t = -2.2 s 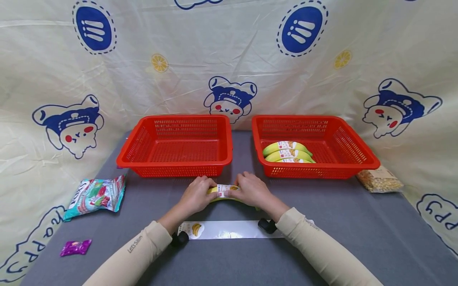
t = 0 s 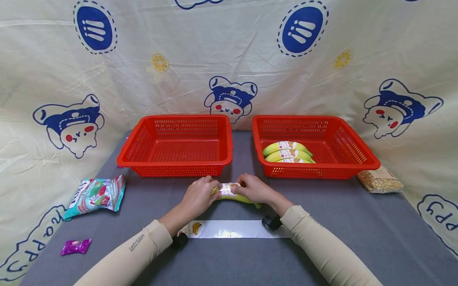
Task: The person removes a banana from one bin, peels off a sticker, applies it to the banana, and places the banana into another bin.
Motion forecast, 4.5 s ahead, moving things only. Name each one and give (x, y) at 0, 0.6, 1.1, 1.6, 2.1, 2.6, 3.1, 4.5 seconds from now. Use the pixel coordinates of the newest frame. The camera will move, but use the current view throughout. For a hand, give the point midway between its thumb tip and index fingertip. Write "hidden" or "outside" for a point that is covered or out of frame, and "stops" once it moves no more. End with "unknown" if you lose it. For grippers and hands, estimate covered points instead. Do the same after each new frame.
right hand: (242, 189) (240, 186) (231, 191) (245, 192) (232, 190) (244, 193) (245, 192) (236, 190)

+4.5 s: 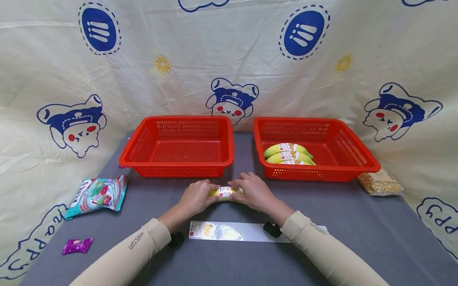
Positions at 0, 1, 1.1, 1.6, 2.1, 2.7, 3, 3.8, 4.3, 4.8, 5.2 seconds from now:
yellow banana with sticker: (228, 194) (229, 195) (229, 194) (229, 194) (231, 195) (231, 195) (231, 195) (261, 176) (297, 152) (300, 158) (298, 160)
left hand: (229, 192) (226, 193) (225, 194) (222, 195) (221, 195) (222, 195) (221, 195) (247, 178) (284, 152) (292, 158) (292, 161)
right hand: (237, 191) (247, 195) (247, 195) (246, 195) (270, 188) (324, 172) (331, 167) (331, 167) (331, 170) stops

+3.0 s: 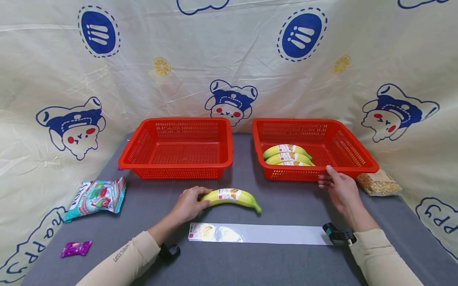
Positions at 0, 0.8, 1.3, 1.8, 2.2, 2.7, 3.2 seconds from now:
yellow banana with sticker: (230, 196) (260, 177) (296, 153) (299, 159) (297, 161) stops
left hand: (221, 197) (246, 179) (283, 153) (291, 159) (290, 162) (291, 160) (278, 155)

